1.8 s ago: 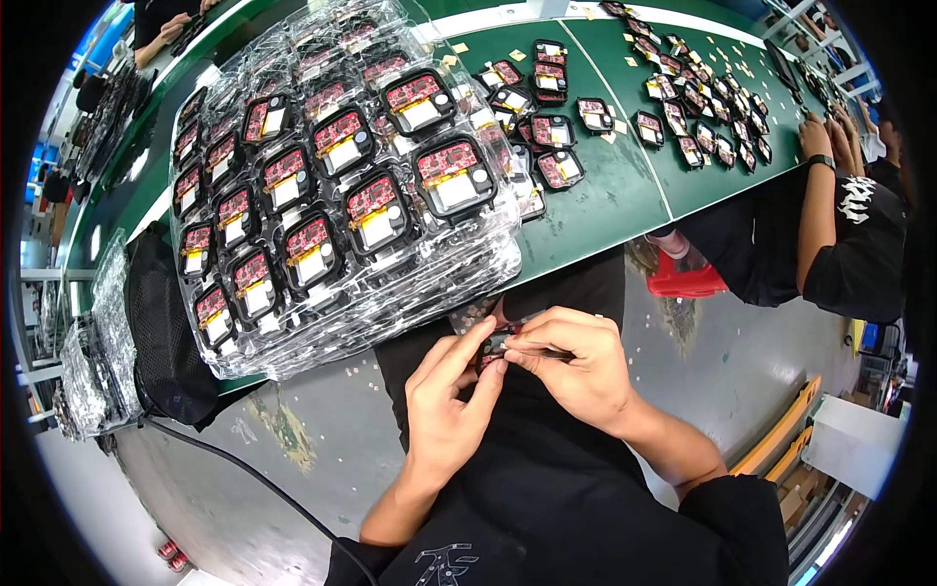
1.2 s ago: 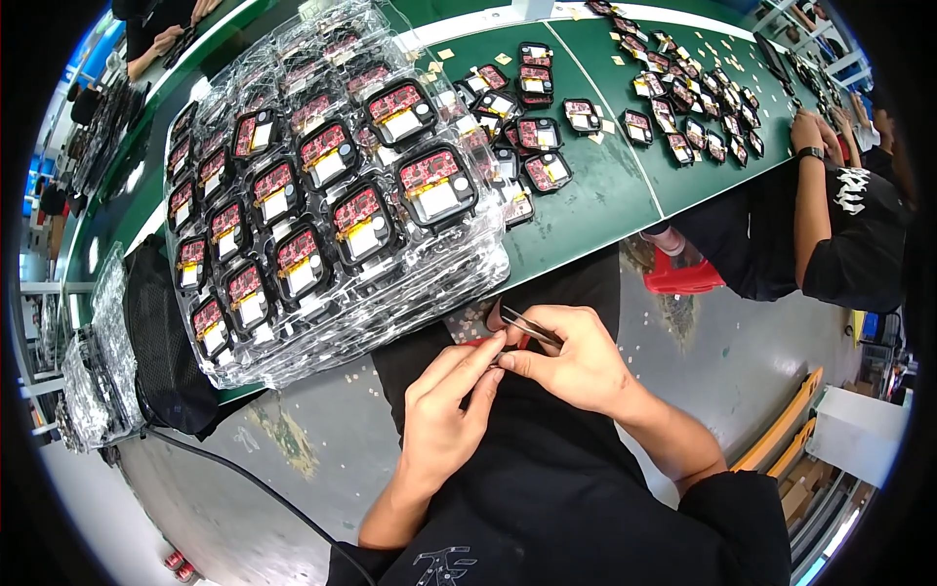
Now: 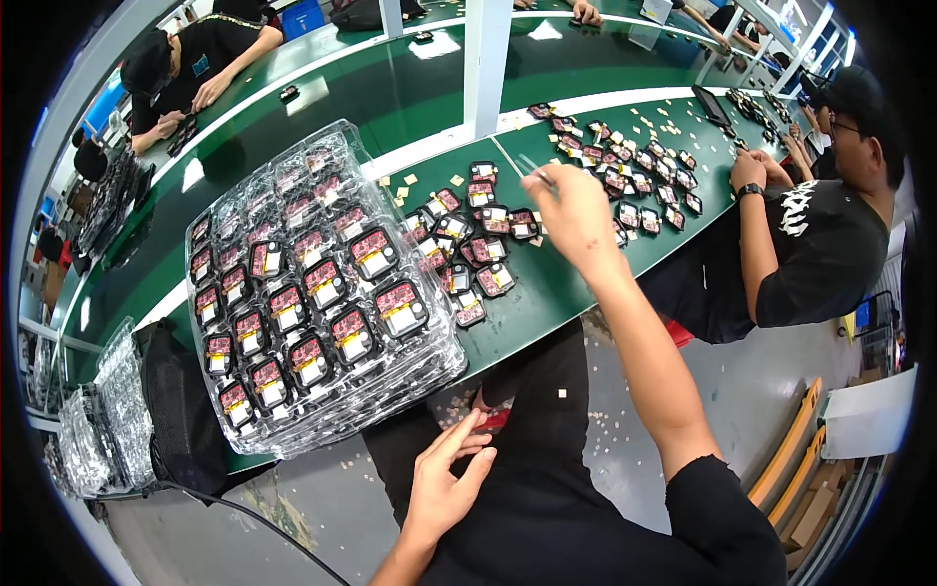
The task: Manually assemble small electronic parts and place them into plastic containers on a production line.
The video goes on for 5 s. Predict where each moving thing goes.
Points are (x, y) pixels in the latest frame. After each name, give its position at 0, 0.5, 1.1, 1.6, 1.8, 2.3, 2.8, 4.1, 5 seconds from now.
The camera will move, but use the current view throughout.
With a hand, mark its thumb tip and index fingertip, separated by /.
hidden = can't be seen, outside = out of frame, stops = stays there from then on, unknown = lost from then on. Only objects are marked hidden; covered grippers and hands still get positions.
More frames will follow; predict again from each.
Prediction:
metal tweezers: (536, 171) (572, 163) (526, 475) (512, 478) (510, 468) (490, 415) (488, 413) (483, 417) (480, 420)
black casing with red circuit board: hidden (594, 154) (485, 438) (475, 442) (473, 441) (457, 425) stops
left hand: (492, 451)/(477, 409) (494, 450)/(483, 407) (453, 453)/(481, 415) (474, 461)/(478, 438) (464, 457)/(471, 440) (468, 438)/(452, 404) (464, 441)/(446, 402) (468, 446)/(452, 405) (465, 448)/(450, 407)
right hand: (527, 185)/(543, 182) (570, 185)/(588, 180) (516, 428)/(496, 434) (505, 445)/(486, 444) (505, 444)/(484, 439) (509, 429)/(507, 409) (506, 427)/(497, 409) stops

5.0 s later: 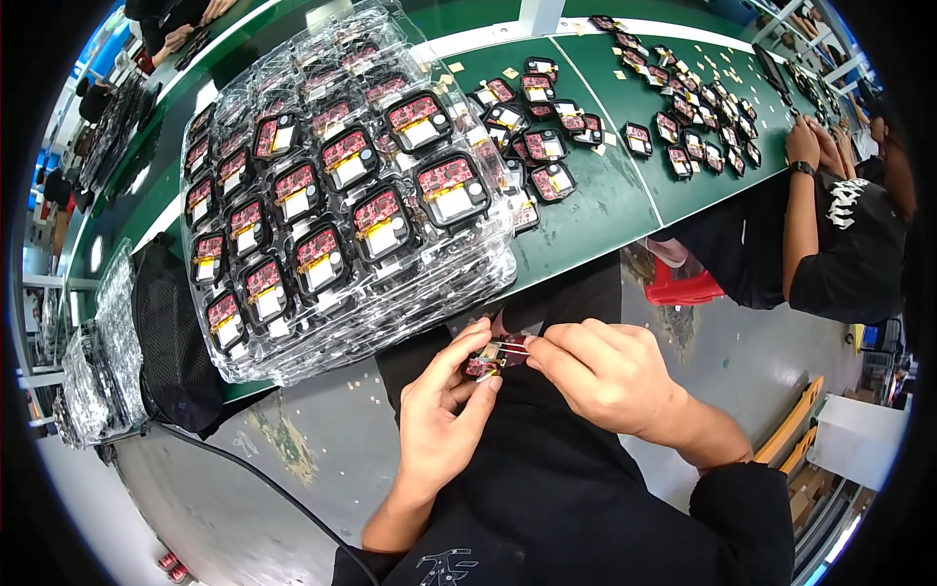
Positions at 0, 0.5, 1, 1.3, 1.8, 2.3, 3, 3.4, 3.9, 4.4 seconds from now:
metal tweezers: (520, 349) (519, 350) (552, 329) (524, 345) (547, 317) (534, 337) (548, 363) (547, 361) (548, 361) (546, 343)
left hand: (496, 381)/(484, 330) (498, 381)/(484, 330) (484, 369)/(472, 324) (477, 367)/(475, 327) (481, 368)/(468, 326) (481, 362)/(469, 336) (491, 368)/(487, 346) stops
right hand: (549, 365)/(540, 342) (553, 364)/(543, 346) (572, 340)/(578, 327) (541, 360)/(547, 341) (557, 332)/(564, 318) (551, 344)/(552, 334) (516, 370)/(507, 354) (518, 361)/(514, 343) (514, 363)/(507, 354) (505, 355)/(508, 343)

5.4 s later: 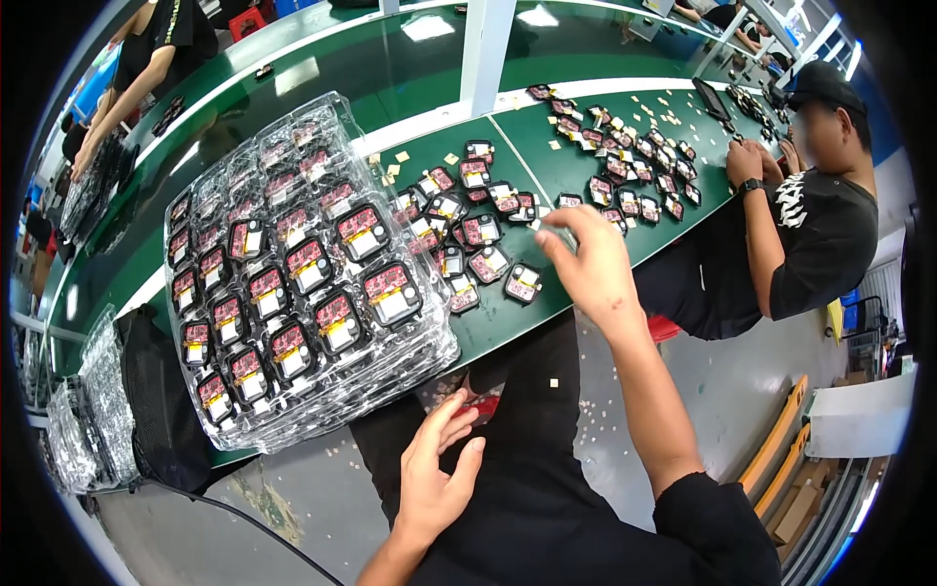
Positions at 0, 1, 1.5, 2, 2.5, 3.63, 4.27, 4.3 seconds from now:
metal tweezers: hidden (592, 172) (528, 412) hidden hidden (490, 412) (488, 430) (486, 427)
black casing with red circuit board: hidden (555, 166) (468, 405) (479, 437) (460, 420) (453, 418) stops
left hand: (478, 441)/(457, 393) (475, 440)/(472, 410) (476, 429)/(455, 380) (485, 442)/(476, 404) (455, 419)/(443, 411) (447, 420)/(443, 396) stops
right hand: (545, 236)/(552, 221) (574, 163)/(571, 160) (489, 411)/(480, 395) (474, 429)/(462, 404) (499, 450)/(471, 414) (512, 415)/(512, 401) (510, 429)/(512, 420) (509, 428)/(511, 419)

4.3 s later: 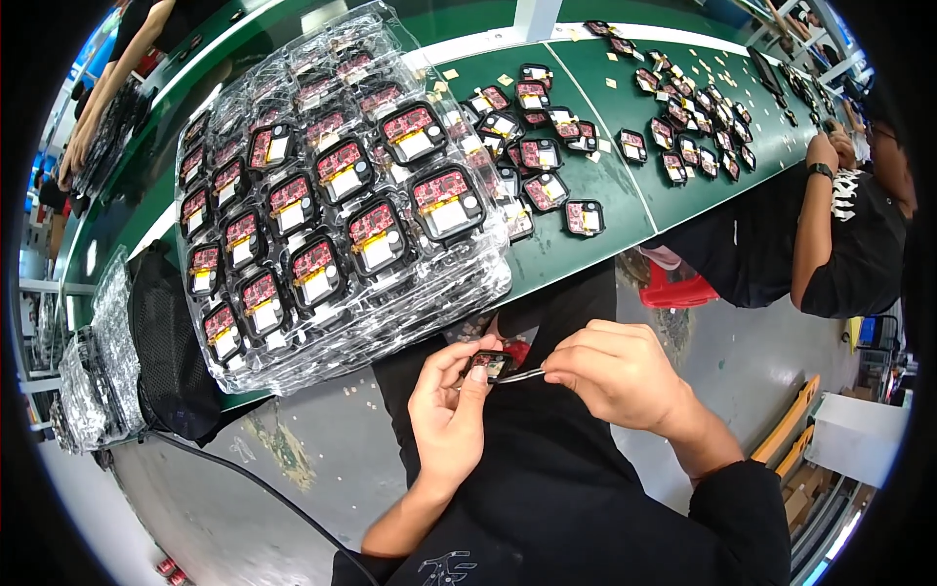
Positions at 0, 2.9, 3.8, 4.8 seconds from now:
metal tweezers: (527, 375) (521, 368) (534, 357) (517, 423)
left hand: (481, 367)/(476, 342) (475, 371)/(468, 346) (462, 369)/(453, 345) (486, 369)/(465, 360)
right hand: (552, 378)/(556, 368) (550, 383)/(548, 371) (576, 366)/(562, 351) (512, 396)/(517, 381)

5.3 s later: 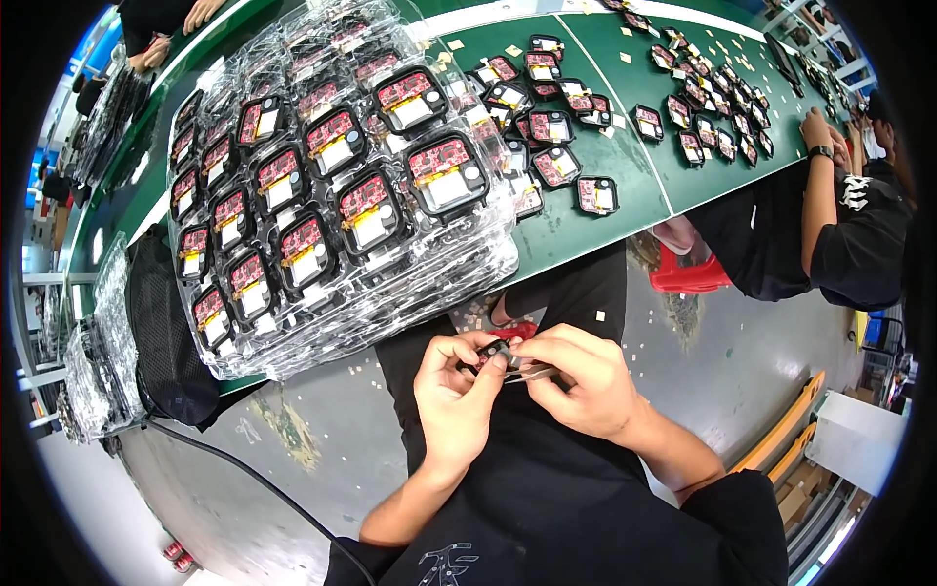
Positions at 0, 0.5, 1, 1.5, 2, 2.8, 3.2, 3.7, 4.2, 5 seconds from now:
metal tweezers: (533, 374) (535, 365) (538, 365) (536, 338) (586, 259) (673, 178) (709, 140) (545, 430) (561, 338) (536, 340)
black casing with red circuit board: (492, 357) (489, 355) (494, 349) (499, 351) (550, 258) (549, 222) stops
black casing with red circuit board: hidden hidden hidden hidden hidden (687, 90) (677, 118) (512, 370) (496, 345) (492, 344)
left hand: (500, 358)/(478, 359) (494, 359)/(478, 354) (502, 369)/(489, 356) (506, 371)/(488, 356) (519, 378)/(470, 318) (515, 375)/(490, 330) (511, 376)/(493, 335) (488, 365)/(516, 337) (504, 352)/(488, 310) (496, 377)/(520, 361)
right hand: (528, 372)/(520, 352) (528, 362)/(520, 347) (514, 358)/(512, 348) (506, 355)/(509, 325) (560, 255)/(577, 234) (683, 91)/(697, 86) (664, 136)/(683, 108) (514, 387)/(537, 364) (550, 358)/(551, 321) (579, 348)/(571, 335)

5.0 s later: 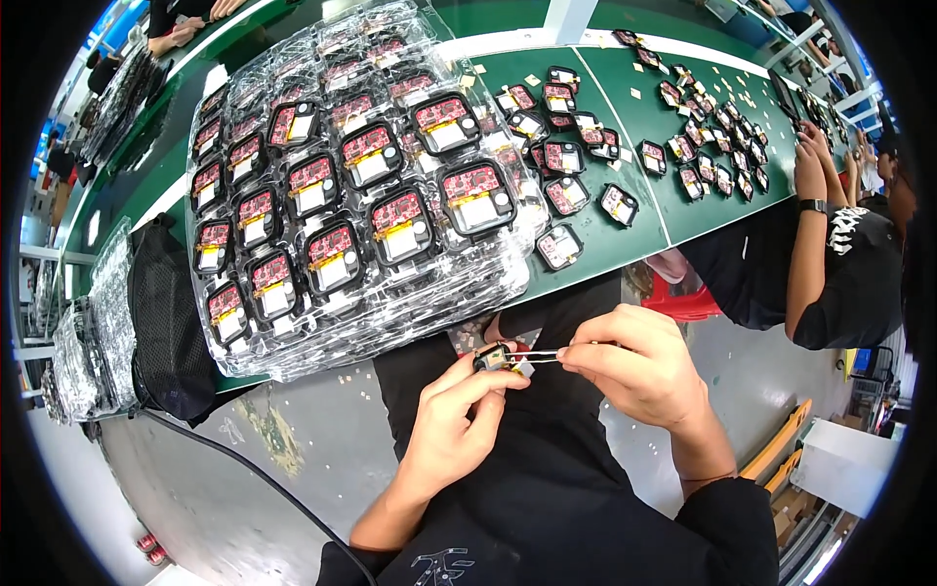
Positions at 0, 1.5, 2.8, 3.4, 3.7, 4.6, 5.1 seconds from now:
right hand: (579, 366)/(573, 353) (573, 364)/(556, 355) (569, 369)/(558, 358) (574, 375)/(561, 365) (577, 371)/(564, 362) (581, 398)/(567, 379) (567, 389)/(552, 369)

